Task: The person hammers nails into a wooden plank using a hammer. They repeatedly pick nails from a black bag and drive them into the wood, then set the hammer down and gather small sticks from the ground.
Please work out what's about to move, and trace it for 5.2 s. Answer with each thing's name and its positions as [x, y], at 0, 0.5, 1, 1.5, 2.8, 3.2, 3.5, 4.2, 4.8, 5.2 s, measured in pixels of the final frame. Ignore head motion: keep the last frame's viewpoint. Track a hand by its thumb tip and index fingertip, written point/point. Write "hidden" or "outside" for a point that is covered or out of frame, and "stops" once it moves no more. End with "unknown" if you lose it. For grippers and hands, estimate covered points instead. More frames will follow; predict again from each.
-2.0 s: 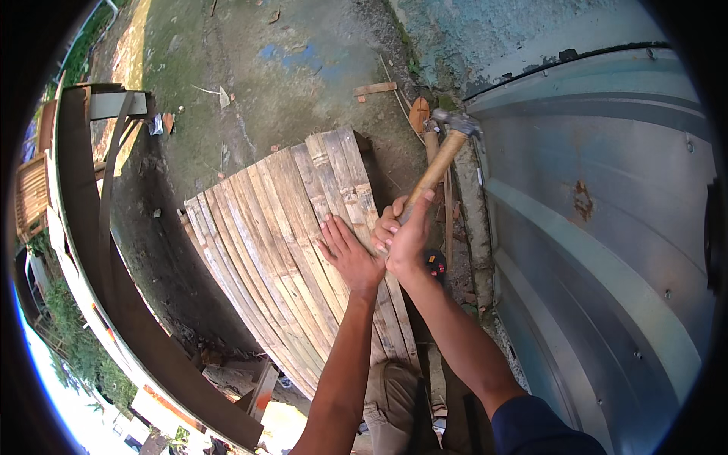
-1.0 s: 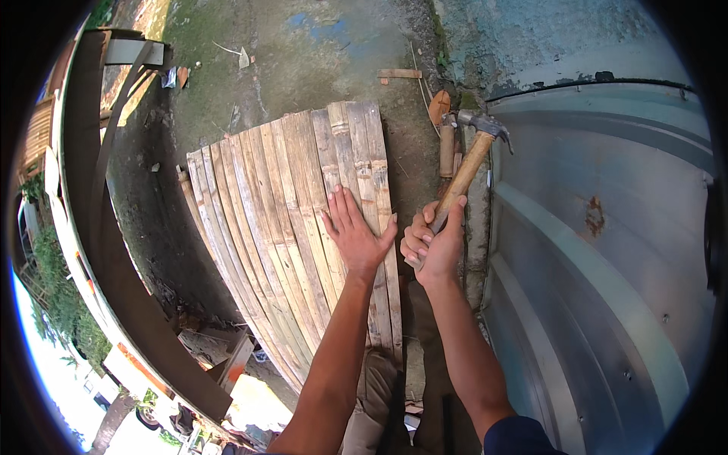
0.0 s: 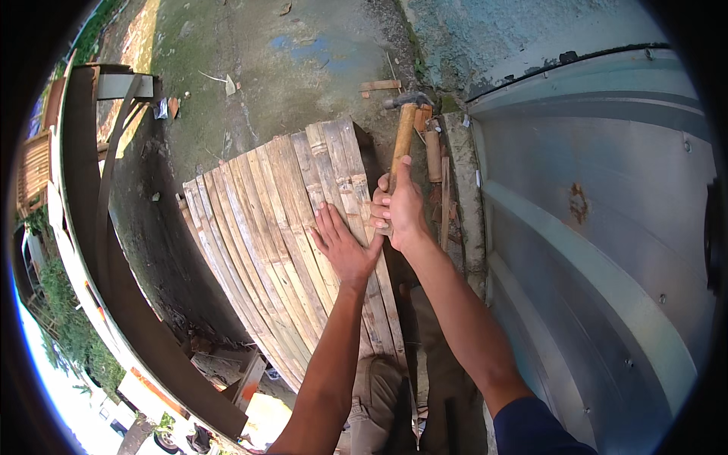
claw hammer with wooden handle: [402, 150] [406, 161] [365, 164] [370, 157] [407, 339] [399, 371] [449, 353] [451, 344] [429, 342] [454, 344]
left hand: [380, 231]/[328, 209] [375, 225]/[325, 204] [381, 228]/[330, 206] [385, 228]/[332, 207] [348, 384]/[349, 376] [369, 410]/[368, 404] [400, 380]/[373, 374] [409, 329]/[369, 326] stops
right hand: [411, 156]/[385, 188] [416, 169]/[391, 200] [379, 196]/[388, 209] [384, 191]/[398, 203] [420, 364]/[426, 351] [407, 389]/[413, 383] [449, 357]/[439, 363] [435, 354]/[423, 360] [432, 352]/[421, 362] [439, 351]/[426, 360]

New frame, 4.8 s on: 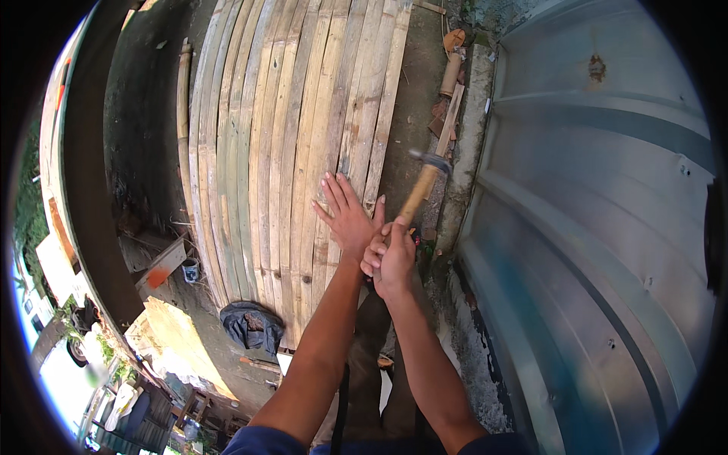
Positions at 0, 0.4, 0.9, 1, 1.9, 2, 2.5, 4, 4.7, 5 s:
claw hammer with wooden handle: [414, 201] [445, 216] [434, 206] [410, 199] [459, 219] [444, 221] [404, 262] [363, 298] [387, 297] [403, 294]
left hand: [380, 197]/[336, 174] [383, 200]/[335, 173] [382, 199]/[334, 174] [382, 199]/[335, 173] [382, 201]/[334, 174] [385, 197]/[337, 171] [292, 275]/[287, 264] [255, 301]/[252, 300] [249, 308]/[250, 308] [252, 325]/[250, 323]
right hand: [414, 219]/[394, 231] [421, 222]/[401, 232] [404, 212]/[384, 228] [406, 212]/[385, 229] [447, 224]/[424, 235] [436, 234]/[417, 249] [391, 279]/[388, 296] [355, 319]/[362, 328] [372, 319]/[375, 326] [386, 313]/[387, 320]

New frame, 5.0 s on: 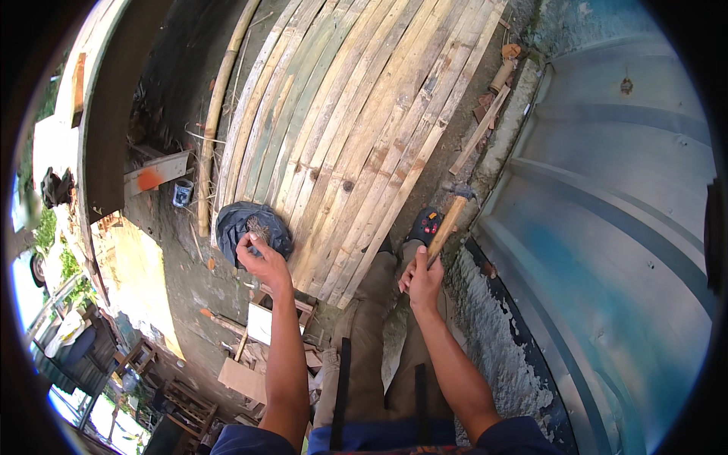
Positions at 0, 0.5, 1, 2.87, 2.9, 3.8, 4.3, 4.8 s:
claw hammer with wooden handle: [445, 229] [489, 187] [499, 136] [488, 127] [488, 126] [481, 112] stops
small metal nail: [250, 237] [447, 122] [470, 80] stops
left hand: [256, 233]/[252, 233] [428, 124]/[427, 120] [459, 80]/[457, 76] [462, 71]/[461, 63] stops
right hand: [424, 245]/[419, 258] [468, 194]/[460, 207] [481, 139]/[475, 149] [471, 145]/[457, 151] [472, 143]/[457, 149] [470, 129]/[461, 138] [475, 130]/[465, 141] [475, 130]/[468, 142]

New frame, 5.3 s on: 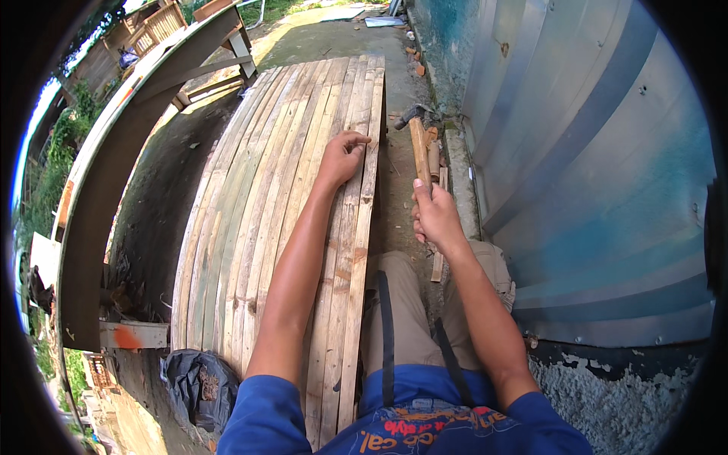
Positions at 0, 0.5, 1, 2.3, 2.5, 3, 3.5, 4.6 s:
claw hammer with wooden handle: [421, 157] [418, 166] [406, 169] [406, 168] [409, 169] [416, 169] [410, 166] [417, 166]
left hand: [364, 148]/[369, 141] [379, 165]/[374, 148] [379, 166]/[374, 150] [378, 166]/[373, 151] [377, 167]/[373, 151] [379, 169]/[370, 149] [376, 178]/[337, 151] unknown
right hand: [417, 179]/[416, 199] [413, 190]/[411, 209] [408, 191]/[407, 211] [409, 190]/[409, 207] [410, 192]/[411, 210] [413, 191]/[412, 212] [415, 184]/[411, 206] [419, 184]/[416, 207]

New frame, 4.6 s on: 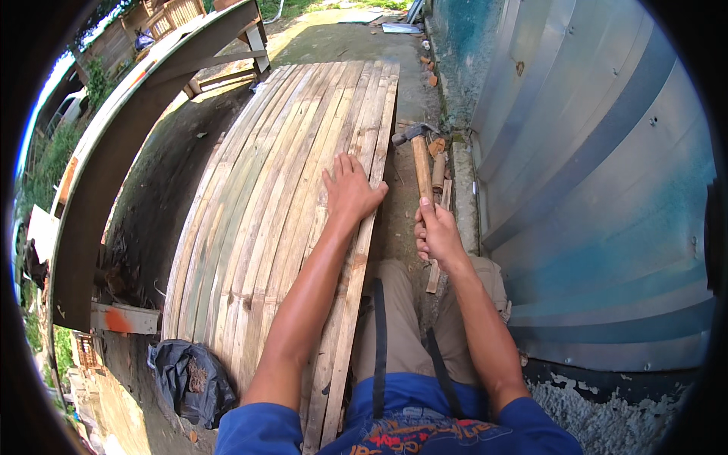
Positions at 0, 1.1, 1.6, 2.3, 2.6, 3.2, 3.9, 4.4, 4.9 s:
claw hammer with wooden handle: [424, 176] [452, 169] [447, 169] [411, 181] [431, 173] [443, 157] [435, 162] [433, 149] [425, 152]
right hand: [425, 195]/[420, 217] [430, 191]/[424, 213] [436, 192]/[428, 215] [420, 197]/[417, 223] [431, 194]/[425, 220] [425, 191]/[419, 219] [422, 191]/[420, 212] [432, 180]/[436, 201] [414, 193]/[420, 209]

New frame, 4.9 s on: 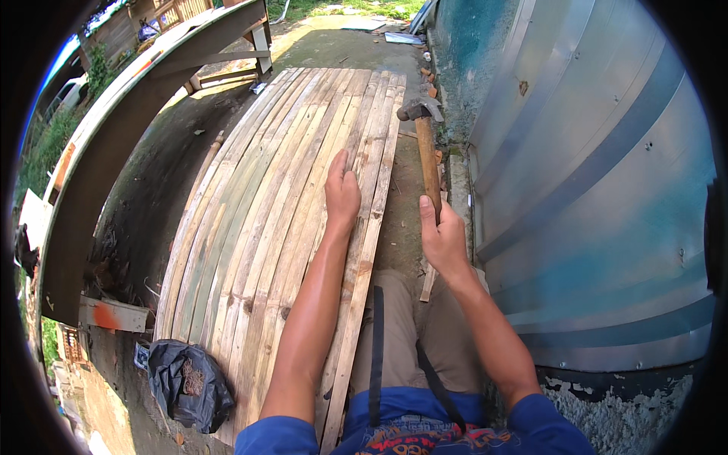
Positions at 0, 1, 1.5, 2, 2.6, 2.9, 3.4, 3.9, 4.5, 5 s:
claw hammer with wooden handle: [429, 165] [439, 167] [410, 169] [425, 196] [383, 167] [402, 183] [414, 200] [399, 191] [426, 179] [411, 182]
left hand: [349, 173]/[346, 152] [331, 202]/[328, 182] [352, 294]/[341, 263] [358, 297]/[348, 264] [362, 302]/[350, 267] [365, 305]/[351, 268] [366, 300]/[350, 262] [365, 304]/[348, 263] [353, 307]/[346, 269] [353, 311]/[347, 273]
right hand: [418, 204]/[421, 220] [418, 198]/[420, 204] [412, 194]/[418, 217] [422, 215]/[423, 236] [407, 177]/[418, 186] [414, 204]/[428, 221] [416, 214]/[423, 242] [409, 214]/[417, 239] [413, 201]/[416, 228] [417, 203]/[419, 234]

